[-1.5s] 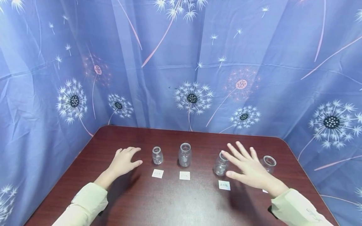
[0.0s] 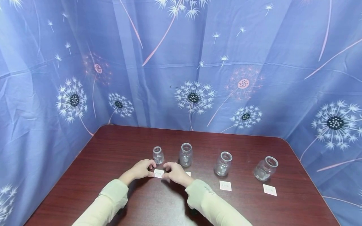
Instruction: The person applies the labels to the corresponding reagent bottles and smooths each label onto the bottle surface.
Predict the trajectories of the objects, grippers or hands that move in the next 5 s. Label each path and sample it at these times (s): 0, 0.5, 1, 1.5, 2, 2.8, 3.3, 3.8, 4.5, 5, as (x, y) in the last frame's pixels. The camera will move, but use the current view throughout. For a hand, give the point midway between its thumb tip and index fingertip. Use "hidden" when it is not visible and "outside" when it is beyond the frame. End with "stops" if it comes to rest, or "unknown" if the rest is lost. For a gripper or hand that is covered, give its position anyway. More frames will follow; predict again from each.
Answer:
white label sticker with writing: (159, 173) (159, 173) (158, 173) (158, 174) (158, 174) (159, 172) (161, 166) (160, 163) (161, 165) (162, 168)
left hand: (156, 172) (156, 173) (156, 173) (156, 173) (156, 174) (157, 172) (159, 168) (159, 162) (160, 164) (162, 167)
right hand: (165, 172) (163, 174) (163, 175) (164, 175) (163, 175) (166, 173) (167, 169) (167, 167) stops

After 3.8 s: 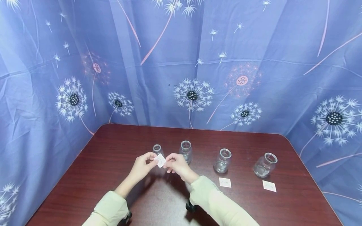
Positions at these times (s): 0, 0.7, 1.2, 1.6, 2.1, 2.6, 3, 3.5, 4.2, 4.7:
white label sticker with writing: (160, 161) (161, 163) (162, 166) (164, 168) (165, 169) (165, 169) (165, 171) (164, 175) stops
left hand: (159, 160) (160, 162) (162, 165) (164, 167) (165, 167) (165, 166) (165, 167) (164, 171) stops
right hand: (167, 164) (165, 160) (165, 162) (166, 165) (167, 165) (168, 164) (169, 168) (168, 171) stops

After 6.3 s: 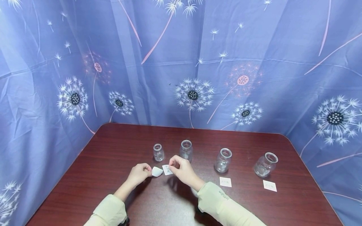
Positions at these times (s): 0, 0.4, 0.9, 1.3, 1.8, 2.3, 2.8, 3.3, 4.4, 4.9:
white label sticker with writing: (167, 169) (168, 170) (168, 171) (166, 173) (162, 165) (160, 162) stops
left hand: (152, 174) (150, 174) (157, 165) (165, 170) (158, 166) (157, 163) (156, 161) (156, 161) (156, 150) (160, 152)
right hand: (172, 167) (171, 168) (170, 168) (168, 169) (168, 167) (166, 163) (164, 162) (164, 161) (165, 155) (163, 155)

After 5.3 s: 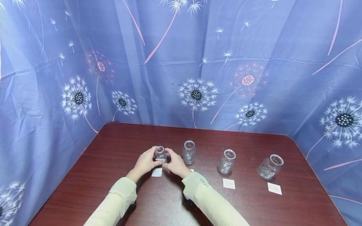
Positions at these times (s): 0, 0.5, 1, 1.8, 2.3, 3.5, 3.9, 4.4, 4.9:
left hand: (162, 155) (162, 156) (162, 155) (161, 156) (161, 158) (161, 155) (156, 154) (167, 167) (185, 169)
right hand: (166, 157) (164, 154) (165, 153) (166, 154) (167, 155) (166, 153) (168, 156) (181, 169) (193, 172)

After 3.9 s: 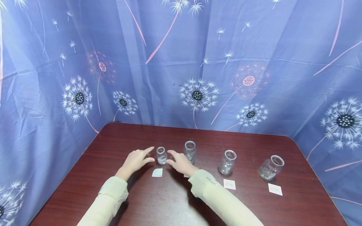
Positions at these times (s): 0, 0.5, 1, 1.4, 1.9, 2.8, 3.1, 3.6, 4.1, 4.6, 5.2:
white label sticker with writing: (187, 175) (187, 175) (187, 175) (190, 173) (189, 173) (191, 162) (191, 163) (191, 164) (191, 165) (192, 167) (192, 168)
left hand: (156, 155) (168, 167) (185, 170) (187, 174) (187, 173) (188, 165) (188, 165) (188, 165) (188, 166) stops
right hand: (169, 156) (182, 170) (193, 172) (195, 174) (195, 175) (196, 165) stops

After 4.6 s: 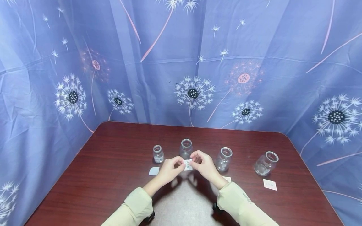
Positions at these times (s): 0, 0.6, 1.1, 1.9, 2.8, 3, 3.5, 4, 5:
white label sticker with writing: (188, 164) (188, 165) (189, 166) (190, 170) (190, 170) (190, 169) (190, 168) (198, 165) (194, 170)
right hand: (193, 161) (193, 162) (193, 163) (194, 167) (194, 169) (194, 171) (197, 169) (202, 164) (197, 166)

